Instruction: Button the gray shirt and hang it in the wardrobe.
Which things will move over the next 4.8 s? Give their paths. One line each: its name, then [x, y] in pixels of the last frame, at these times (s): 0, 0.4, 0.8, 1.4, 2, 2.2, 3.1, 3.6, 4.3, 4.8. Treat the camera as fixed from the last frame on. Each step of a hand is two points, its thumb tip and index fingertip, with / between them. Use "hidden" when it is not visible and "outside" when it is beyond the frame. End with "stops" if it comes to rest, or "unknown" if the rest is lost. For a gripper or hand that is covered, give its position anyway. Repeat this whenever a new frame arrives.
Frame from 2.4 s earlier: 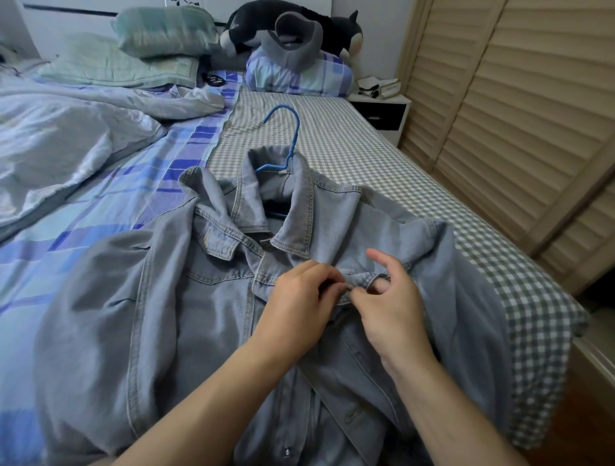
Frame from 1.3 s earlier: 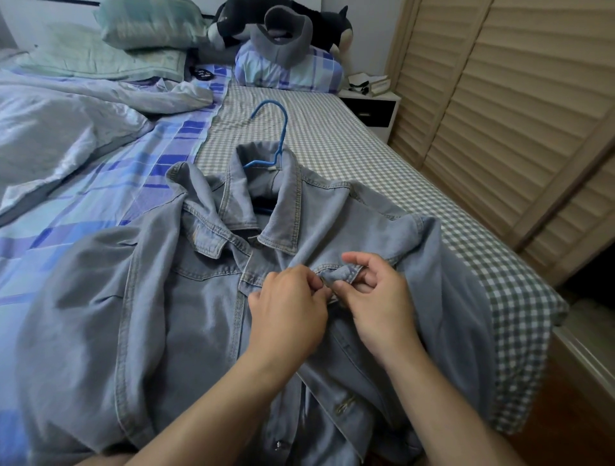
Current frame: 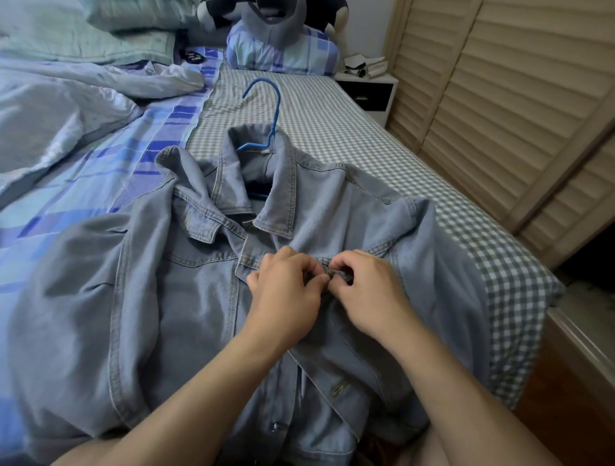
gray denim shirt: [250, 293] [251, 294] [251, 295] [271, 302] [266, 283] [270, 276] [254, 273] [264, 272] [259, 281] [247, 283]
bright blue hanger: [269, 143] [269, 143] [269, 143] [271, 134] [259, 161] [267, 160] stops
left hand: [322, 270]/[320, 277] [322, 276]/[317, 283] [327, 279]/[324, 284] [204, 256]/[196, 230] [149, 252]/[159, 240] [175, 242]/[176, 247] [185, 214]/[180, 203] [199, 222]/[201, 198] [205, 230]/[203, 238] [191, 233]/[189, 235]
right hand: [332, 276]/[330, 272] [337, 275]/[331, 271] [336, 276]/[339, 267] [378, 231]/[364, 222] [203, 234]/[213, 216] [223, 212]/[229, 224] [204, 185]/[227, 214] [220, 188]/[233, 220] [208, 201]/[229, 217] [209, 236]/[204, 232]

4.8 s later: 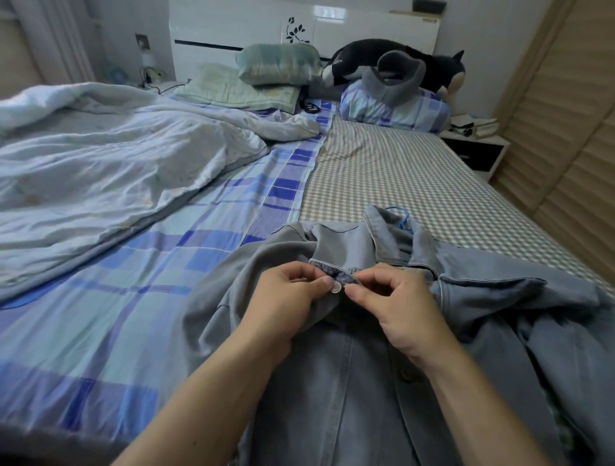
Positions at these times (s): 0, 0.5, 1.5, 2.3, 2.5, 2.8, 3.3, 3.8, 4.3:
gray denim shirt: [380, 346] [375, 346] [383, 353] [384, 357] [385, 358] [383, 357] [382, 347] [375, 307] [380, 336]
bright blue hanger: [403, 219] [403, 219] [403, 219] [403, 219] [403, 219] [403, 219] [403, 219] [404, 192] [397, 208]
left hand: [332, 281]/[331, 282] [330, 286]/[322, 283] [334, 283]/[335, 282] [335, 285]/[330, 270] [337, 285]/[331, 272] [338, 284]/[330, 271] [312, 290]/[312, 251] [318, 272]/[320, 231] [325, 274]/[318, 253]
right hand: [345, 286]/[344, 283] [338, 293]/[336, 282] [344, 283]/[343, 282] [342, 294]/[348, 298] [344, 295]/[350, 290] [363, 291]/[354, 285] [388, 295]/[383, 268] [437, 211]/[438, 214] [416, 245]/[409, 229]

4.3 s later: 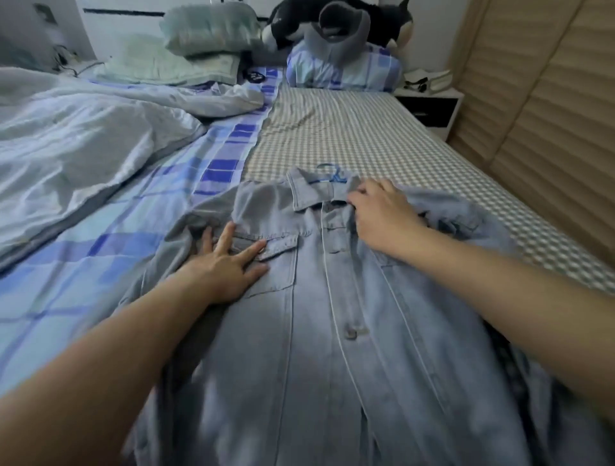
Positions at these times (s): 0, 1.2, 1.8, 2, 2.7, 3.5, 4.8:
gray denim shirt: [332, 317] [315, 392] [308, 391] [313, 387] [306, 394] [307, 395] [298, 409]
left hand: [264, 260]/[258, 238] outside outside outside outside outside outside
right hand: [359, 215]/[352, 197] outside outside outside outside outside outside

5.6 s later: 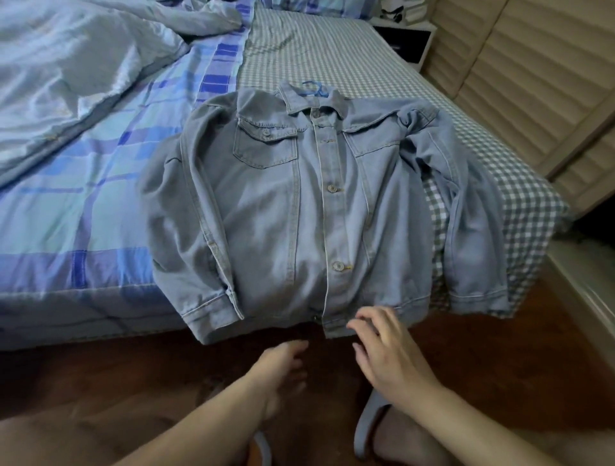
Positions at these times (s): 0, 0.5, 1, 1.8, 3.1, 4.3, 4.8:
gray denim shirt: [322, 204] [325, 206] [338, 223] [354, 221] stops
left hand: [311, 344]/[309, 349] [301, 333]/[300, 324] [293, 362]/[296, 349] [295, 366]/[294, 361] [339, 359]/[324, 365] [338, 354]/[330, 364] [328, 346]/[329, 354]
right hand: [357, 346]/[352, 325] [355, 329]/[342, 309] [359, 340]/[355, 333] [387, 312]/[385, 297] [332, 357]/[346, 352] [353, 360]/[345, 351] [338, 357]/[341, 344]

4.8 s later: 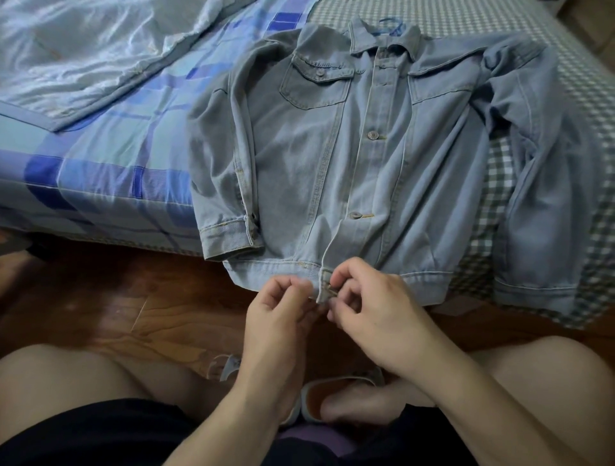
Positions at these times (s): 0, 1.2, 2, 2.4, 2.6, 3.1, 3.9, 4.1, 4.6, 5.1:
gray denim shirt: [370, 159] [372, 156] [370, 158] [370, 159] [370, 158] [374, 157] [380, 135] [376, 110] hidden hidden
bright blue hanger: [393, 30] [393, 30] [393, 30] [393, 30] [393, 30] [393, 30] [393, 29] outside hidden hidden
left hand: [319, 287]/[313, 291] [324, 282]/[294, 265] [327, 299]/[303, 270] [330, 306]/[308, 277] [329, 302]/[303, 279] [320, 263]/[317, 270] [273, 82]/[279, 72] [270, 84]/[280, 81] unknown
right hand: [328, 301]/[332, 288] [337, 271]/[314, 271] [337, 274]/[334, 270] [337, 277]/[346, 276] [341, 276]/[353, 288] [417, 222]/[406, 221] [445, 55]/[448, 57] outside/[457, 9] unknown

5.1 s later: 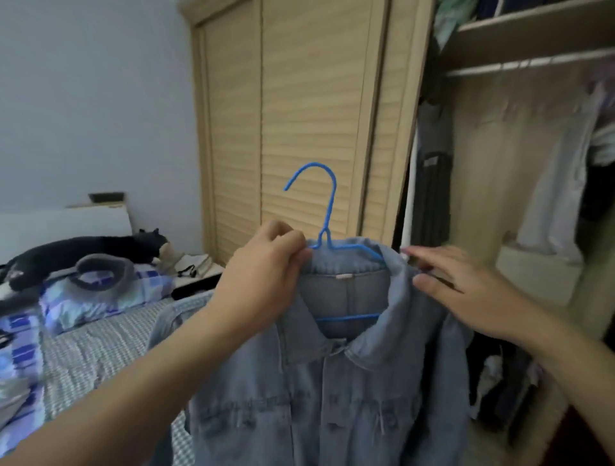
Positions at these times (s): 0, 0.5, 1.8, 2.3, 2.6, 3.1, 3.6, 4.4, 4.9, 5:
gray denim shirt: [322, 384] [440, 274] [514, 157] [455, 149] [433, 143] stops
bright blue hanger: [325, 242] [470, 178] [503, 108] [464, 114] [456, 98] [461, 92] stops
pale gray-blue hanger: hidden [491, 89] [491, 89] [491, 89] [491, 89] [491, 89] [491, 90] [496, 90] [503, 80] [500, 79]
left hand: [311, 249]/[300, 257] [415, 193]/[395, 196] [458, 136]/[452, 116] [415, 137]/[414, 119] [417, 121]/[416, 105] [412, 123]/[414, 107] stops
right hand: [409, 272]/[397, 258] [478, 196]/[475, 207] [527, 130]/[525, 111] [486, 121]/[483, 107] [472, 115]/[472, 99] [472, 113]/[471, 99] [472, 102]/[479, 99] [482, 103]/[486, 98] [504, 93]/[491, 95] [504, 97]/[491, 95]

